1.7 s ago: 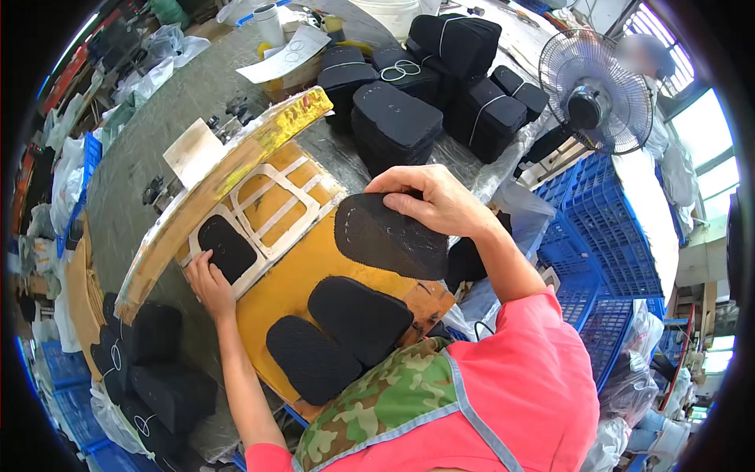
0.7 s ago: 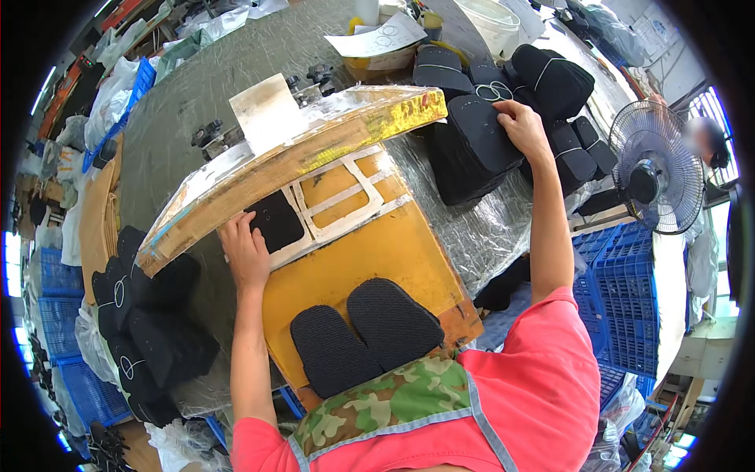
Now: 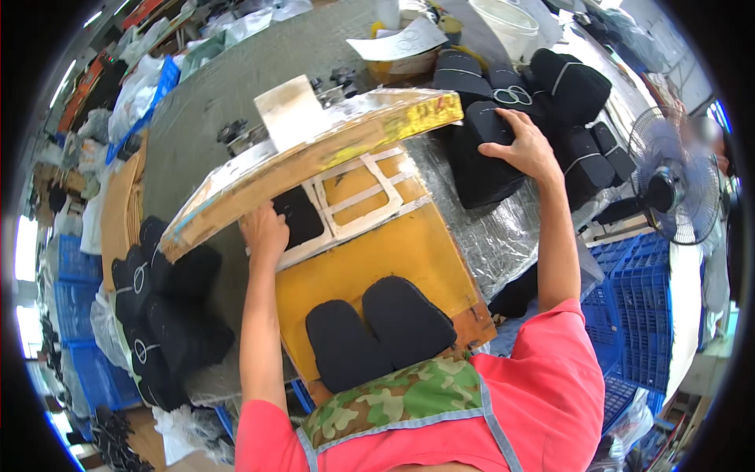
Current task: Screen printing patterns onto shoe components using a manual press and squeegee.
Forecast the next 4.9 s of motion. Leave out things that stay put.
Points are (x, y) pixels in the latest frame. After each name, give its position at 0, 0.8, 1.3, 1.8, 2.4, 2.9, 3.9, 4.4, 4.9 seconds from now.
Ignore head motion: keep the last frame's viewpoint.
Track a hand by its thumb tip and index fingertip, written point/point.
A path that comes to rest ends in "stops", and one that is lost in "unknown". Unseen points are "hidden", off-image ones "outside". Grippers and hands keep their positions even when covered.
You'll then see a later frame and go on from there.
black fabric shoe piece: (297, 217) (158, 328) (176, 321) (172, 327) (167, 335) stops
black fabric shoe piece: (408, 319) (408, 319) (404, 323) (396, 321) (394, 294) (346, 197) stops
black fabric shoe piece: (344, 345) (344, 345) (344, 345) (344, 345) (345, 344) (344, 345) (280, 245) (294, 219) (291, 219)
left hand: (279, 219)/(268, 206) (149, 340)/(142, 332) (166, 339)/(159, 332) (181, 342)/(175, 329) (329, 337)/(320, 306) (332, 340)/(336, 324) (259, 235)/(256, 222) (301, 205)/(283, 185) (302, 202)/(281, 182)
right hand: (483, 149)/(498, 110) (476, 173)/(469, 132) (415, 303)/(396, 274) (407, 301)/(382, 283) (399, 252)/(394, 241) (337, 182)/(331, 158) (334, 220)/(329, 162) (332, 208)/(335, 160) (334, 193)/(334, 159)

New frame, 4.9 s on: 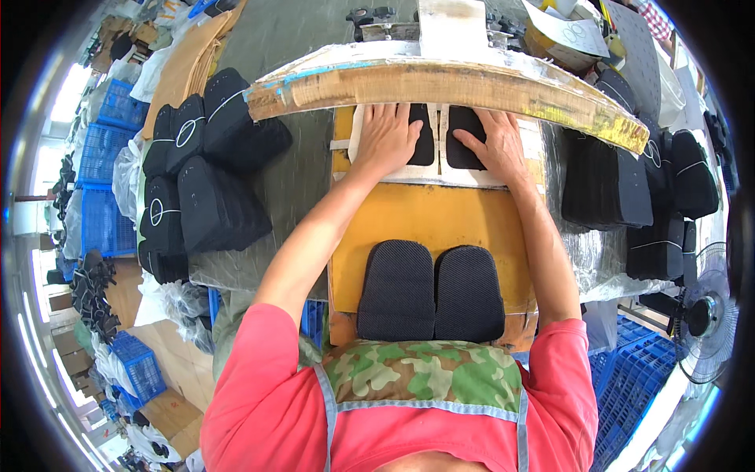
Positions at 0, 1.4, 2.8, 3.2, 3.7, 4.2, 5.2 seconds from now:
wooden screen printing frame: (448, 78) (448, 78) (441, 127) (421, 125) (410, 128) (390, 132) (518, 95)
wooden squeegee: (452, 28) (452, 28) (477, 87) (435, 144) (415, 158) (433, 20) (433, 20)
left hand: (421, 124)/(407, 92) (321, 99)/(327, 79) (348, 186)/(351, 175) (343, 190)/(346, 179) unknown
right hand: (458, 133)/(474, 102) (460, 135)/(474, 103) (499, 91)/(491, 82) (449, 154)/(450, 141) (438, 145)/(424, 138) outside (627, 234)/(616, 221)

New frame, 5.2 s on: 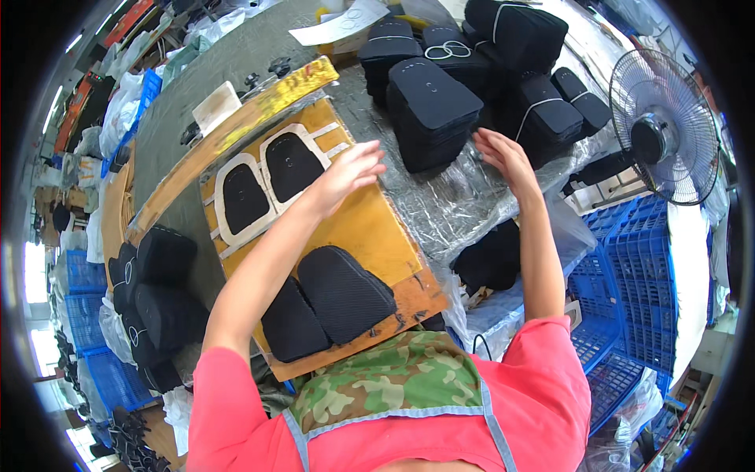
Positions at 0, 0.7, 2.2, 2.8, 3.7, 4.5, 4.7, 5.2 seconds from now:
black fabric shoe piece: (433, 92) (464, 147) hidden hidden hidden hidden hidden hidden
stack of black fabric pieces: (431, 114) (459, 159) (468, 157) (468, 157) (442, 212) (454, 214) (465, 209) (488, 187)
white rubber band: (457, 50) (457, 50) (389, 167) (446, 118) (438, 237) (447, 240) (460, 225) (486, 187)
left hand: (373, 155)/(377, 144) (419, 185)/(426, 176) (380, 122)/(392, 108) (373, 167)/(391, 122) (421, 161)/(432, 149) (420, 175)/(434, 180) (430, 177)/(447, 183) (439, 183)/(451, 188)
right hand: (491, 134)/(479, 133) (495, 173)/(481, 179) (425, 204)/(429, 190) (522, 119)/(493, 84) (470, 204)/(453, 183) (459, 292)/(480, 217) (460, 255)/(484, 211) (502, 219)/(499, 196)

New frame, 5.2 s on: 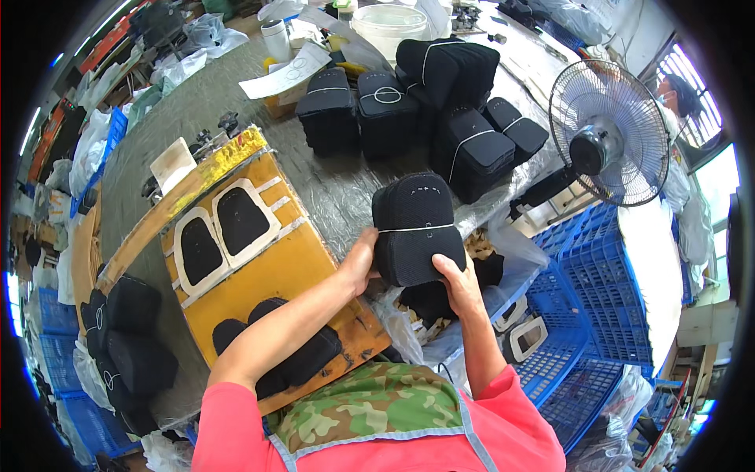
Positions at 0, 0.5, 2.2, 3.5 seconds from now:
stack of black fabric pieces: (418, 229) (452, 217) (489, 124) (489, 124)
white rubber band: (416, 229) (452, 215) (466, 120) (466, 120)
white rubber band: (108, 380) (108, 380) (108, 380) (121, 350)
left hand: (375, 229)/(389, 231) (399, 229)/(397, 212) (166, 409)/(159, 395) (109, 366)/(109, 365)
right hand: (434, 257)/(434, 235) (495, 247)/(485, 226) (564, 149)/(565, 136) (100, 358)/(101, 352)

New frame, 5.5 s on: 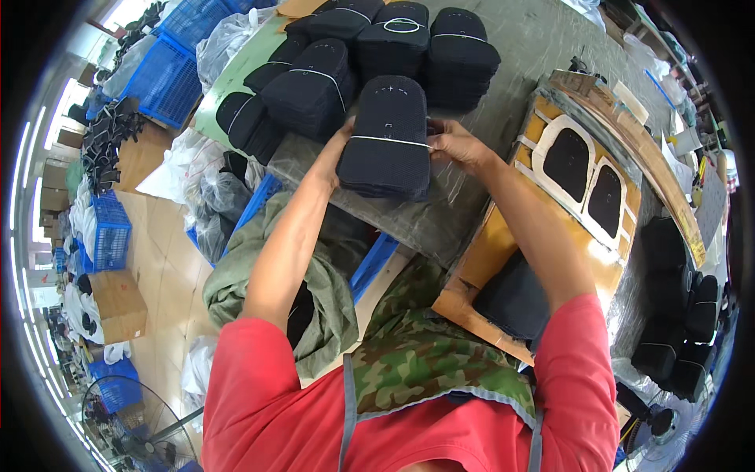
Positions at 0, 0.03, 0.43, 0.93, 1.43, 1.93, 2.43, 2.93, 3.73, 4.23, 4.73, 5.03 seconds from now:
stack of black fabric pieces: (387, 139) (389, 139) (385, 165) (398, 173) (396, 190) (401, 182) (422, 149) (421, 141) (399, 148) (210, 73) (204, 44) (248, 48)
white rubber band: (389, 140) (391, 143) (379, 209) (395, 226) (388, 237) (394, 238) (408, 135) (409, 129) (393, 122) (222, 51) (220, 27) (265, 38)
left hand: (363, 120)/(370, 118) (365, 117)/(371, 114) (362, 144)/(353, 87) (365, 160)/(379, 140) (370, 158)/(385, 142) (368, 156)/(381, 143) (378, 168)/(381, 151) (387, 193)/(384, 158) (383, 209)/(358, 155) (207, 127)/(213, 102) (196, 94)/(200, 72) (231, 86)/(235, 73)
right hand: (422, 148)/(415, 122) (423, 146)/(415, 116) (427, 147)/(401, 84) (431, 179)/(418, 149) (381, 173)/(389, 106) (423, 251)/(439, 169) (450, 127)/(458, 141) (441, 210)/(445, 167) (417, 225)/(416, 192) (400, 217)/(385, 158) (467, 245)/(452, 207) (484, 258)/(470, 221)

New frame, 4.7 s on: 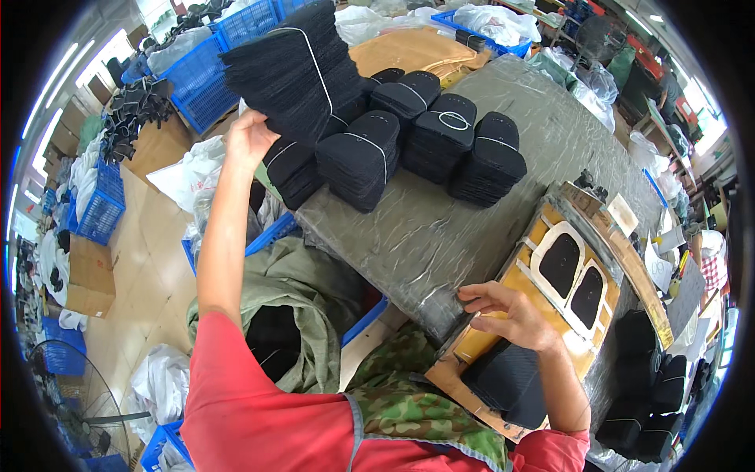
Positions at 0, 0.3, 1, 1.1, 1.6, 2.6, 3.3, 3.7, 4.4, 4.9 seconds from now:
black fabric shoe piece: (587, 296) (587, 296) (587, 296) (587, 296) (587, 296) (593, 381) stops
black fabric shoe piece: (559, 263) (559, 263) (559, 263) (559, 263) (559, 263) (545, 247) (453, 254) (477, 261) stops
black fabric shoe piece: (534, 393) (534, 393) (534, 393) (534, 393) (534, 393) (534, 393) (534, 391) (536, 389) (580, 300) (579, 295)
black fabric shoe piece: (499, 373) (499, 373) (499, 373) (499, 373) (499, 373) (499, 373) (499, 373) (499, 373) (503, 363) (511, 353)
stack of black fabric pieces: (291, 77) (317, 94) (330, 95) stops
white rubber band: (316, 68) (338, 92) (342, 96) stops
left hand: (257, 118)/(267, 98) (284, 121)/(290, 110) (273, 126)/(268, 103) (262, 129)/(255, 108) (523, 300)/(538, 293) (534, 225)/(538, 215) (436, 241)/(448, 233) (511, 353)/(535, 323) (507, 355)/(526, 341) (515, 326)/(529, 301)
right hand: (472, 324)/(464, 292) (484, 337)/(476, 305) (527, 370)/(527, 340) (541, 374)/(544, 347) (567, 368)/(573, 355) (596, 391)/(605, 385) (542, 390)/(559, 371) (547, 385)/(557, 375) (576, 286)/(590, 273) (573, 284)/(586, 269)

